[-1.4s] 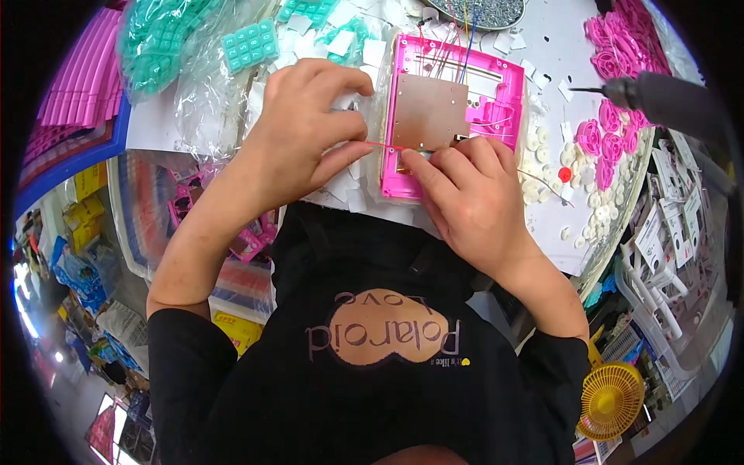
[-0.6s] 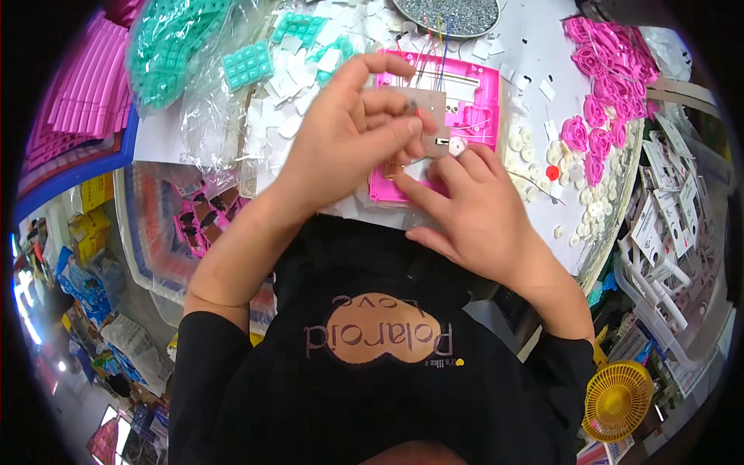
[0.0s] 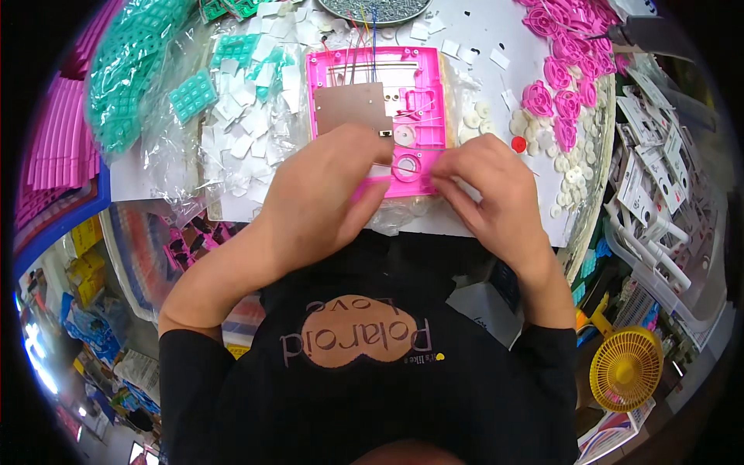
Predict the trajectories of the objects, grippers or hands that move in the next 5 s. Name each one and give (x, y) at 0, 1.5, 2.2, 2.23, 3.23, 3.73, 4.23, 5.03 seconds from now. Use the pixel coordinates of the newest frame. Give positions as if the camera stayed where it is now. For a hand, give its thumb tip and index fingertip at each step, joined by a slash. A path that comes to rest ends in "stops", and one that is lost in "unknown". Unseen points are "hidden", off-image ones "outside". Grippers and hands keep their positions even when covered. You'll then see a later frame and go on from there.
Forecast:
left hand: (374, 188)/(387, 158) (400, 236)/(423, 199) (347, 56)/(346, 45) (352, 52)/(350, 41) (382, 69)/(392, 54) (385, 85)/(384, 78) (387, 108)/(388, 93) (383, 80)/(380, 75)
right hand: (441, 191)/(438, 171) (442, 191)/(445, 185) (376, 74)/(389, 70) (376, 76)/(385, 71) (422, 96)/(423, 86) (408, 121)/(415, 115) (417, 127)/(420, 120) (411, 102)/(410, 93)

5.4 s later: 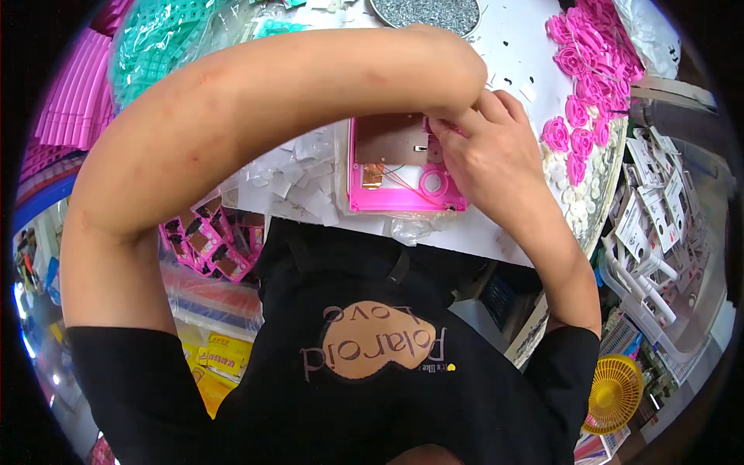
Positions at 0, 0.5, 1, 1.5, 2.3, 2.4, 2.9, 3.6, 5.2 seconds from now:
black plastic module: hidden hidden hidden hidden hidden hidden hidden outside (415, 121)
left hand: (427, 103)/(430, 95) (421, 91)/(420, 82) (381, 54)/(365, 51) (394, 92)/(384, 85) (392, 110)/(387, 100) (390, 110)/(383, 102) (391, 104)/(388, 95) (388, 113)/(386, 106) (363, 85)/(363, 76)
right hand: (447, 141)/(437, 119) (439, 143)/(434, 110) (442, 158)/(434, 122) (415, 102)/(414, 73) outside outside (454, 117)/(451, 79) outside (443, 118)/(438, 91)

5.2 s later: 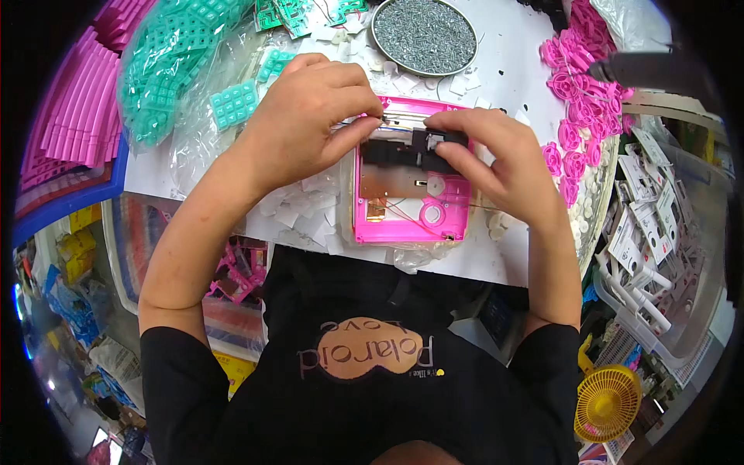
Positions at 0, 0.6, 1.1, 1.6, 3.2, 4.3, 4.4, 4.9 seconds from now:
black plastic module: (415, 153) (416, 167) (417, 171) (410, 167) (417, 163) (421, 164) (416, 164) (423, 165)
dark gray electric screwdriver: (663, 71) (663, 71) (663, 71) (663, 71) (581, 17) (622, 204) (609, 194) (608, 201)
left hand: (367, 122)/(367, 114) (381, 155)/(385, 147) (383, 159)/(386, 149) (387, 171)/(393, 152) (420, 42)/(414, 43) (399, 189)/(411, 152) (398, 188)/(412, 156) (393, 187)/(410, 149)
right hand: (442, 154)/(437, 127) (436, 182)/(438, 150) (439, 188)/(420, 156) (444, 192)/(427, 150) unknown

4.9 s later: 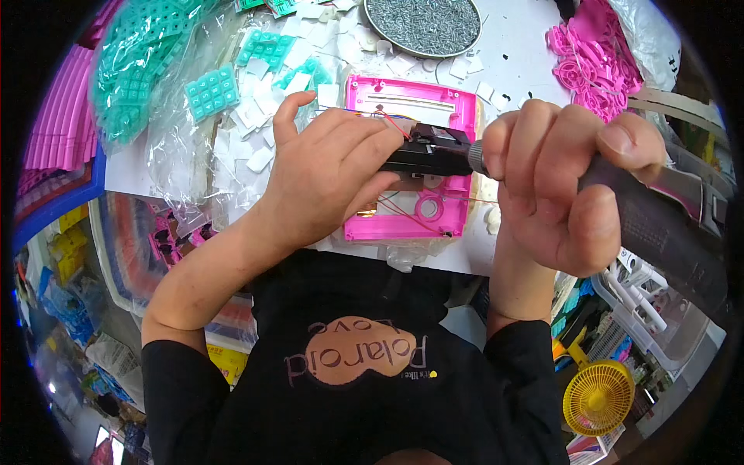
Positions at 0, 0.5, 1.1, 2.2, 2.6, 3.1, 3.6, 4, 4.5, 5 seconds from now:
black plastic module: (416, 152) (416, 152) (413, 154) (411, 102) (408, 100) (415, 103) stops
dark gray electric screwdriver: (622, 207) (605, 189) (587, 187) hidden hidden (597, 15) (623, 26) (632, 47) (647, 148) (638, 114)
left hand: (384, 179)/(404, 137) (389, 176)/(401, 135) (387, 179)/(399, 143) (384, 158)/(383, 93) (383, 149)/(392, 89) (416, 28)/(412, 21) (421, 24)/(411, 18) (420, 26)/(407, 22) (437, 124)/(437, 115) (438, 122)/(437, 92)
right hand: (591, 211)/(614, 103) (517, 155)/(536, 54) (445, 166)/(483, 68) (440, 88)/(464, 82) (436, 121)/(445, 93) unknown

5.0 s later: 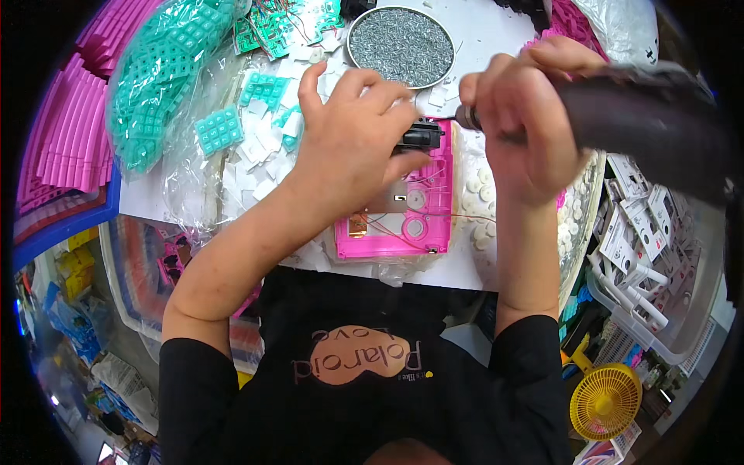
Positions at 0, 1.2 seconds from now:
pink plastic toy casing with circuit board: (394, 188) (188, 317)
black plastic module: (409, 136) (181, 283)
dark gray electric screwdriver: (610, 119) (641, 57)
left hand: (420, 150)/(417, 124) (178, 297)/(187, 265)
right hand: (521, 85)/(539, 39) (560, 128)/(560, 121)

